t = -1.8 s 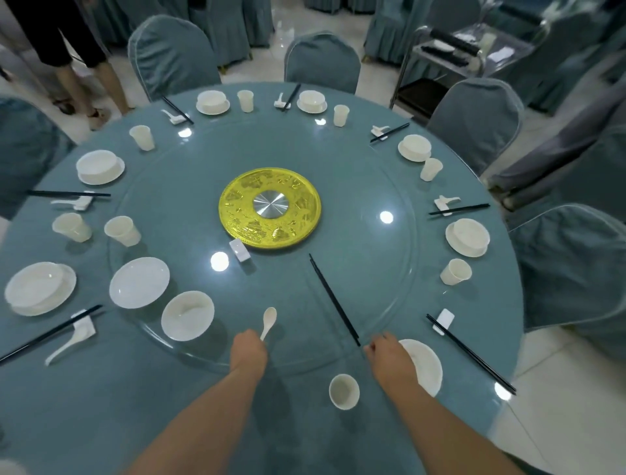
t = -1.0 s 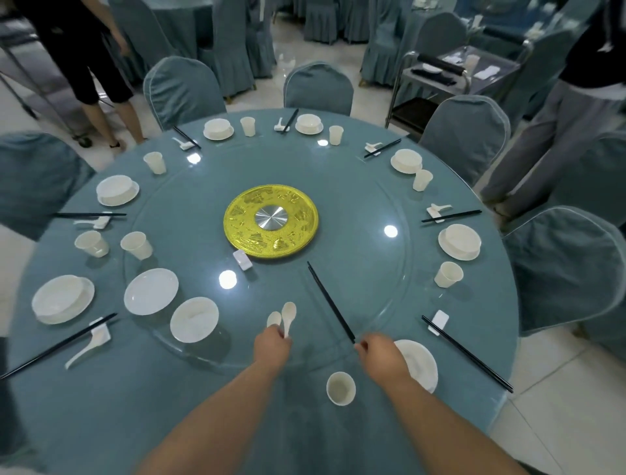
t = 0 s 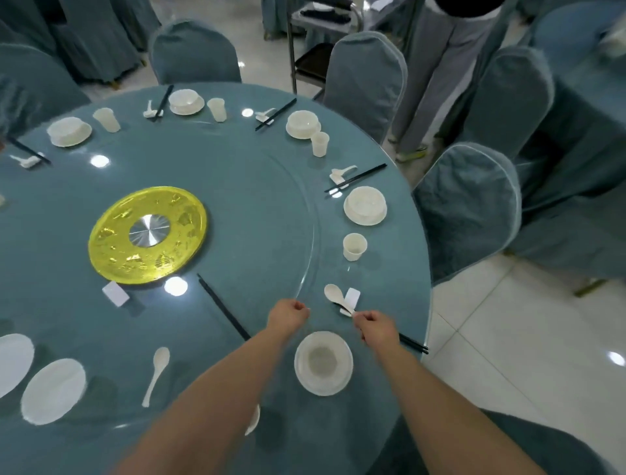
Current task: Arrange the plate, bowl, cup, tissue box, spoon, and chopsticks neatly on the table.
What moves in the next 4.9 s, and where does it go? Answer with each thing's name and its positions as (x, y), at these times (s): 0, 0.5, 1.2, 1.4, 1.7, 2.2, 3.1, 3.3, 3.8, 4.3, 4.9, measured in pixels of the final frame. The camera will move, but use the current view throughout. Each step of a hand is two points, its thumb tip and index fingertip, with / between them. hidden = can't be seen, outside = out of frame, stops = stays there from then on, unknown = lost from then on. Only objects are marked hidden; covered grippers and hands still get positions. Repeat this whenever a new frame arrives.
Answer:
white ceramic spoon: (339, 299) (365, 298) stops
white cup: (252, 419) (252, 419) (252, 419) (252, 419) (252, 419) (252, 419) (257, 413) (262, 409) stops
white bowl and plate set: (324, 362) (324, 362) (324, 362) (324, 362) (324, 362) (324, 362) (324, 362) (324, 362) (324, 362) (337, 368) (335, 373)
left hand: (306, 312)/(306, 317) (290, 301)/(286, 279) (287, 307)/(283, 282) (288, 305)/(283, 280) (284, 310)/(283, 282) (270, 306)/(270, 301) (241, 401)/(250, 406) (243, 392)/(248, 403) (295, 340)/(296, 349) (313, 348)/(316, 357) (294, 360)/(298, 376)
right hand: (355, 318)/(354, 324) (386, 308)/(382, 312) (382, 309)/(381, 310) (382, 309)/(381, 311) (386, 308)/(385, 310) (367, 313)/(363, 319) (266, 402)/(261, 406) (280, 393)/(275, 406) (352, 362)/(348, 368) (363, 370)/(356, 378) (360, 386)/(352, 390)

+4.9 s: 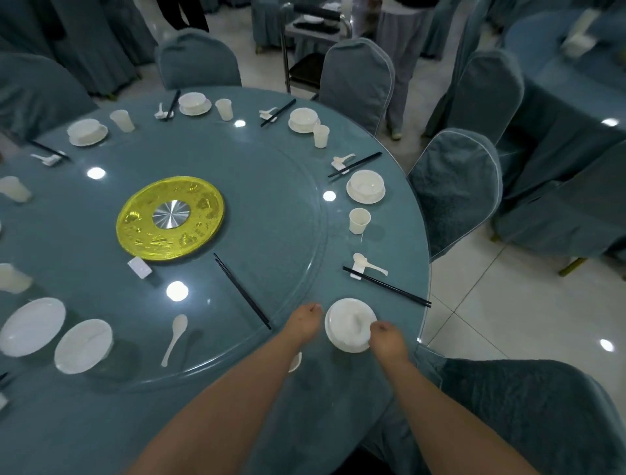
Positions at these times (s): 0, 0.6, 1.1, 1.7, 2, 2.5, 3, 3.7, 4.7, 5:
left hand: (316, 307)/(320, 321) (285, 383)/(294, 380) outside outside outside outside outside outside outside outside
right hand: (375, 327)/(368, 331) (349, 383)/(339, 389) outside outside outside outside outside outside outside (31, 436)/(21, 436)

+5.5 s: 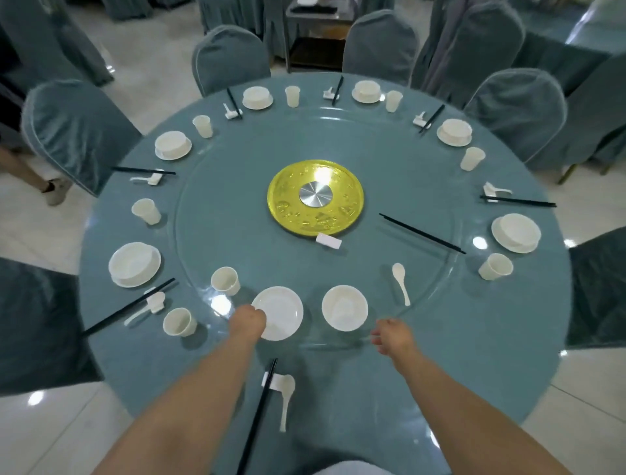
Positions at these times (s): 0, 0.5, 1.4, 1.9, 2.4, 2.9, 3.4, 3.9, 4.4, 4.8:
white plate: (277, 312) (274, 314) (420, 340) (433, 372) (431, 375) stops
white bowl: (344, 308) (344, 308) (344, 308) (344, 308) (344, 308) (343, 306) (369, 313) (440, 350) (435, 368) (438, 370)
left hand: (254, 313)/(252, 314) (246, 313)/(243, 312) (398, 332)/(395, 332) (403, 364)/(406, 368) (366, 345)/(372, 347) (335, 321)/(332, 328) (349, 315)/(350, 315) (417, 339)/(417, 340) (397, 352)/(398, 352) (386, 345)/(389, 348)
right hand: (383, 328)/(377, 329) (371, 328)/(366, 329) (454, 360)/(448, 367) (465, 396)/(457, 399) (467, 393)/(458, 399) (444, 369)/(435, 372) (445, 357)/(437, 361) (463, 372)/(456, 378) (463, 392)/(456, 395) (461, 397)/(459, 409)

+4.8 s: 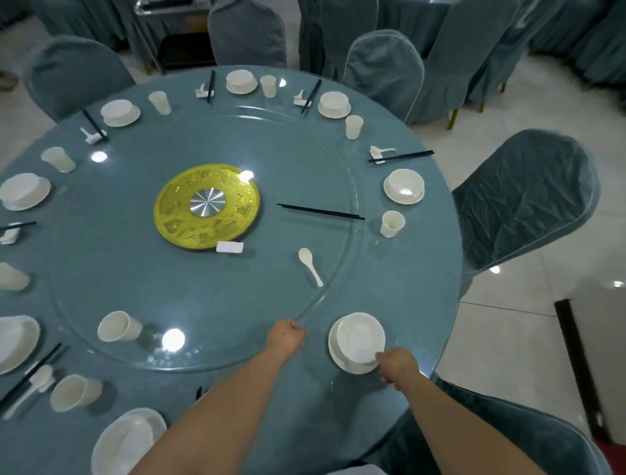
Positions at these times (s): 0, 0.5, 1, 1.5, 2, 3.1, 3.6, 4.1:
white cup: (119, 327) (119, 327) (118, 321) (155, 322) (261, 331) (305, 356) stops
left hand: (301, 334)/(301, 337) (227, 323)/(224, 327) (125, 323)/(109, 303) (160, 329)/(145, 314) (273, 346)/(258, 322) (323, 362)/(299, 335) (288, 323)/(277, 315) (252, 323)/(235, 299)
right hand: (381, 356)/(381, 367) (327, 325)/(326, 325) (266, 325)/(268, 335) (276, 327)/(273, 339) (331, 341)/(326, 353) (373, 357)/(370, 361) (379, 346)/(381, 354) (344, 305)/(340, 312)

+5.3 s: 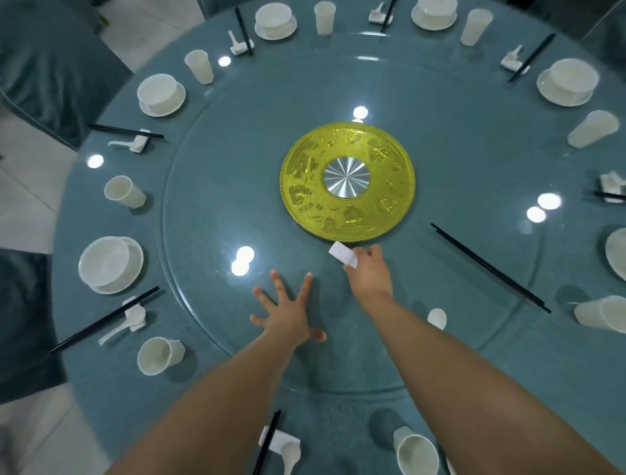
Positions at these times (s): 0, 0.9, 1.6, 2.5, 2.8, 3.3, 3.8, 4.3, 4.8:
small white rectangular chopstick rest: (343, 255) (522, 343) (559, 384) stops
pair of black chopsticks: (491, 268) (491, 268) (491, 268) (491, 268) (491, 268) (435, 318) (399, 317) (412, 325) (469, 360)
left hand: (326, 339)/(309, 274) (396, 317)/(390, 285) (498, 350)/(512, 312) (491, 354)/(507, 316) (456, 369)/(484, 335) (392, 384)/(431, 372) (352, 387)/(392, 382) (411, 357)/(408, 370) (486, 395)/(486, 401)
right hand: (348, 266)/(357, 259) (529, 366)/(532, 370) (564, 396)/(576, 397) (556, 393)/(565, 401) (528, 379)/(532, 385) (459, 372)/(464, 370) (423, 370)/(425, 363) (434, 387)/(437, 386) (493, 440)/(498, 436)

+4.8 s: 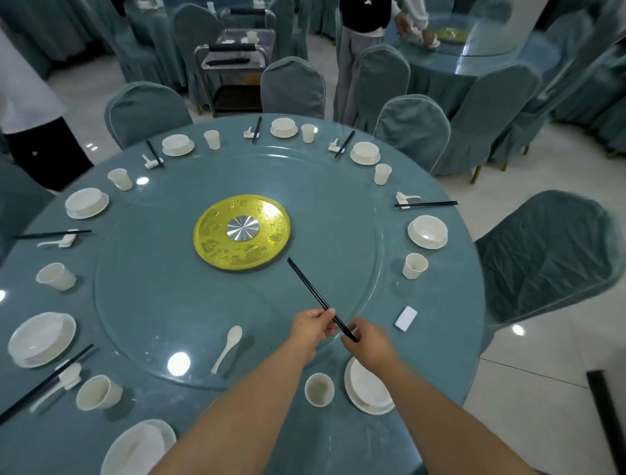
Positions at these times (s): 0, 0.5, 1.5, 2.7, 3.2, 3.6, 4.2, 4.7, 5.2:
white ceramic spoon: (229, 347) (229, 347) (229, 347) (229, 347) (233, 338) (248, 332) (337, 317) (413, 325) (417, 319)
pair of black chopsticks: (322, 299) (353, 305) (427, 340) stops
left hand: (334, 313)/(334, 317) (370, 324)/(370, 328) (386, 331)/(386, 328) (337, 317)/(333, 323) (231, 347)/(220, 347) (242, 349)/(238, 353) (345, 334)/(342, 334) (355, 306)/(351, 302) (346, 307)/(338, 283)
right hand: (344, 339)/(347, 335) (376, 338)/(379, 346) (458, 362)/(453, 360) (403, 349)/(398, 341) (331, 347)/(331, 340) (319, 345)/(319, 347) (345, 333)/(345, 342) (425, 344)/(418, 346) (434, 333)/(428, 337)

